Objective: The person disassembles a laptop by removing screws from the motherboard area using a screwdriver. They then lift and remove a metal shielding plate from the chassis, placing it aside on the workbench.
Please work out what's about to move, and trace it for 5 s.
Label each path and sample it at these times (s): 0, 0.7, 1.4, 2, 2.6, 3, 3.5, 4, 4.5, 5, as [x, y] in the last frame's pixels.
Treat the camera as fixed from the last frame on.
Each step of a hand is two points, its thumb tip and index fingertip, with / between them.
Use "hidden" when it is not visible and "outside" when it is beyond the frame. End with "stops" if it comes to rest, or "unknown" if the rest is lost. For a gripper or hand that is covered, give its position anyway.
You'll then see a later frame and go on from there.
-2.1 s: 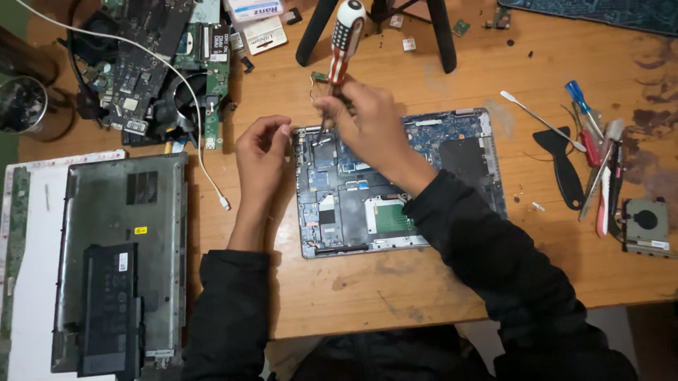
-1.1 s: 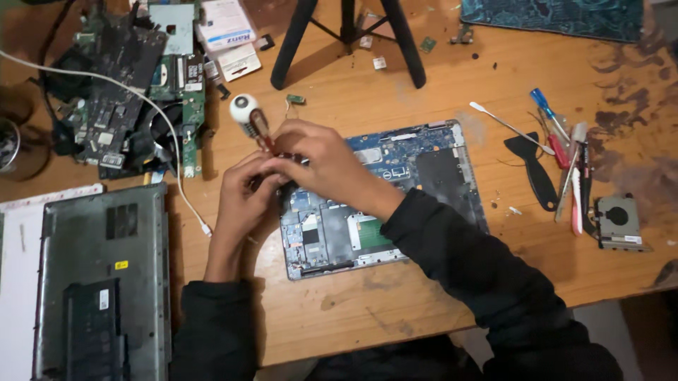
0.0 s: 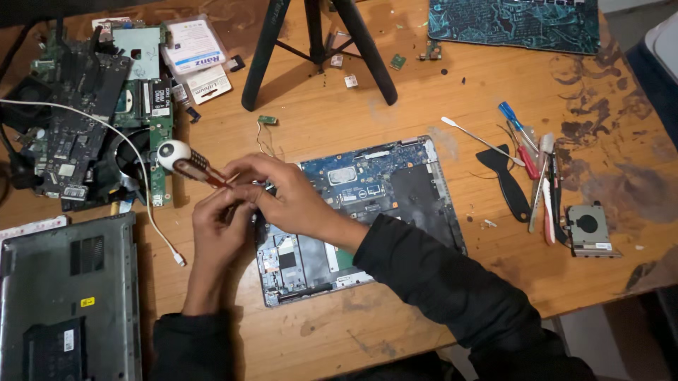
stars-and-stripes handled screwdriver: [210, 176] [216, 175] [252, 138] [303, 227] [369, 328] [364, 299] [302, 103] [287, 114] [269, 119] [269, 122]
left hand: [249, 205]/[253, 200] [247, 201]/[243, 191] [258, 217]/[255, 195] [303, 195]/[303, 183] [504, 241]/[505, 236] [465, 212]/[475, 209] [251, 141]/[251, 137] [264, 156]/[267, 155] [276, 164]/[277, 158] [274, 164]/[273, 160]
right hand: [235, 193]/[233, 177] [235, 198]/[236, 185] [252, 167]/[245, 167] [262, 270]/[257, 261] [359, 371]/[339, 364] [369, 290]/[342, 281] [282, 126]/[291, 120] [276, 137]/[279, 133] [263, 145]/[269, 131] [262, 147]/[278, 141]

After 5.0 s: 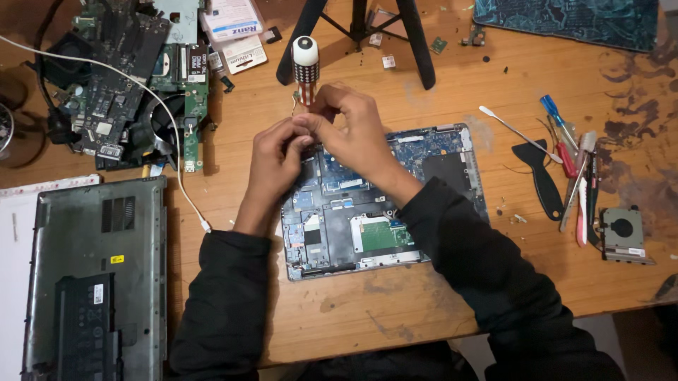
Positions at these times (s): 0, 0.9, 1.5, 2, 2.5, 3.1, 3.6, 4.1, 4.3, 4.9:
stars-and-stripes handled screwdriver: [307, 93] [301, 90] [298, 80] [340, 46] [389, 41] hidden hidden hidden [474, 323] [596, 142]
left hand: [305, 139]/[305, 135] [308, 137]/[305, 130] [308, 135]/[303, 130] [303, 134]/[305, 132] [308, 133]/[304, 131] [500, 209]/[501, 203] [553, 236]/[558, 232] [281, 143]/[288, 143] [221, 160]/[234, 158] [243, 150]/[233, 117]
right hand: [297, 119]/[314, 114] [301, 119]/[302, 110] [303, 115]/[294, 107] [319, 91]/[306, 88] [327, 104]/[313, 97] unknown

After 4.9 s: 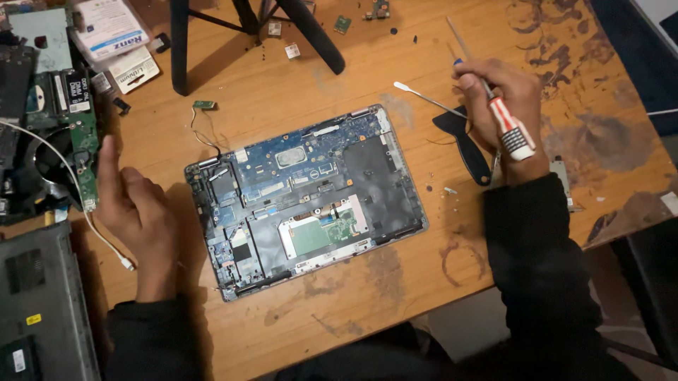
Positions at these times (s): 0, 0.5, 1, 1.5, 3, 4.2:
stars-and-stripes handled screwdriver: [500, 110] [587, 82] [605, 73] [513, 137] [399, 113] [399, 113]
left hand: [136, 178]/[112, 144] [151, 198]/[159, 196] [144, 190]/[157, 187] [162, 185]/[172, 180] [273, 214]/[264, 198] [270, 211]/[261, 195]
right hand: [467, 73]/[462, 72] [548, 54]/[563, 6] [586, 42]/outside [516, 62]/[501, 51] [355, 170]/[354, 153] [380, 176]/[368, 166]

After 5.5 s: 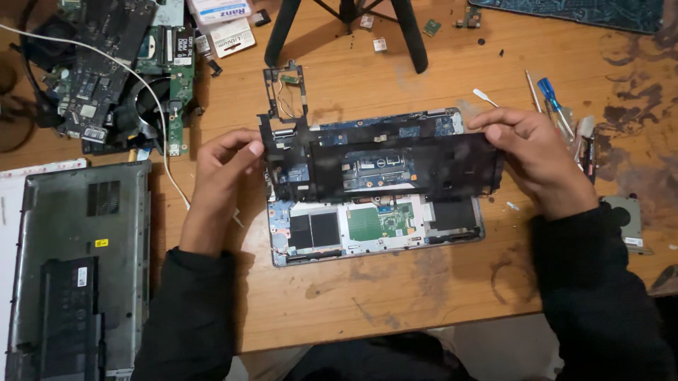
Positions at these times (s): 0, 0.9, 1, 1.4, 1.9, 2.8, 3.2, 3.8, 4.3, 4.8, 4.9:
black metal shielding plate: [376, 164] [376, 161] [376, 161] [386, 168] [404, 210] [388, 192] [386, 192] [383, 192] [375, 183] [362, 166] [360, 161]
left hand: [258, 146]/[265, 143] [255, 145]/[261, 137] [255, 145]/[260, 138] [246, 146]/[256, 137] [232, 190]/[243, 177] [225, 160]/[266, 167] [224, 160]/[264, 166] [226, 164]/[261, 160] [234, 161]/[262, 156] [232, 145]/[246, 154] [229, 146]/[245, 151]
right hand: [490, 129]/[473, 126] [505, 124]/[486, 116] [507, 125]/[488, 117] [517, 126]/[497, 118] [600, 168]/[544, 153] [544, 140]/[508, 147] [544, 139]/[507, 145] [532, 141]/[503, 141] [510, 140]/[494, 139] [513, 126]/[485, 131] [517, 122]/[486, 127]

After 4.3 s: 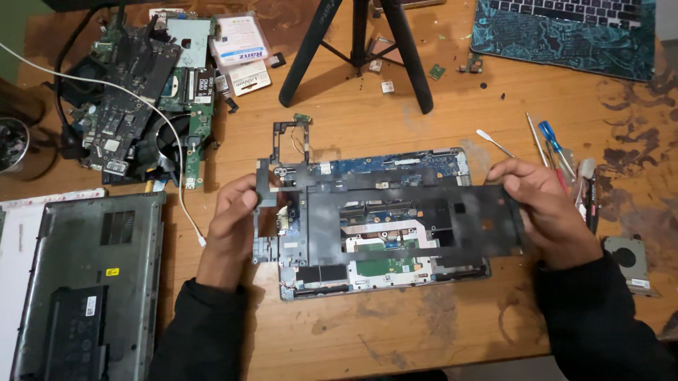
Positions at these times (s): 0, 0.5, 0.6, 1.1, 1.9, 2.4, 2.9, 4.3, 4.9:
stars-and-stripes handled screwdriver: [545, 161] [545, 161] [545, 161] [545, 161] [545, 161] [545, 161] [545, 161] [545, 161] [569, 209]
black metal shielding plate: [381, 218] [368, 200] [367, 195] [166, 188] [116, 290] stops
left hand: [250, 196]/[275, 191] [248, 181]/[260, 189] [246, 182]/[259, 187] [48, 350]/[63, 337] outside [219, 258]/[218, 247] [311, 162]/[298, 166] [315, 160]/[307, 165] [312, 159]/[305, 163]
right hand: [509, 181]/[494, 179] [511, 168]/[486, 171] [515, 165]/[486, 168] [533, 152]/[477, 171] [517, 157]/[471, 179] [488, 176]/[470, 183] [495, 166]/[479, 175] [552, 192]/[582, 200] [559, 159]/[567, 165]

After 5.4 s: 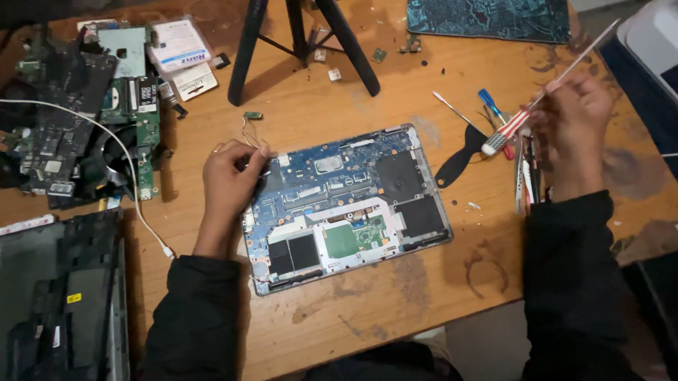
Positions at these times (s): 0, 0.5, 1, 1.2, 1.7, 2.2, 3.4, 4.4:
stars-and-stripes handled screwdriver: [518, 120] [592, 116] [566, 136] [612, 145] [513, 181] [540, 172] [482, 236] [529, 194]
black plastic scraper: [462, 157] [470, 157] [470, 157] [470, 157] [462, 163] [491, 154] stops
left hand: [267, 151]/[260, 158] [264, 156]/[259, 163] [253, 156]/[250, 159] [253, 157]/[249, 162] [251, 156]/[246, 162] [253, 155]/[248, 161] [254, 153]/[248, 160] [228, 133]/[223, 150]
right hand: [551, 88]/[557, 84] [597, 89]/[605, 68] [568, 106]/[616, 76] [598, 109]/[607, 96] [471, 166]/[503, 171] [500, 163]/[530, 165] [458, 209]/[468, 207] [524, 172]/[509, 154]

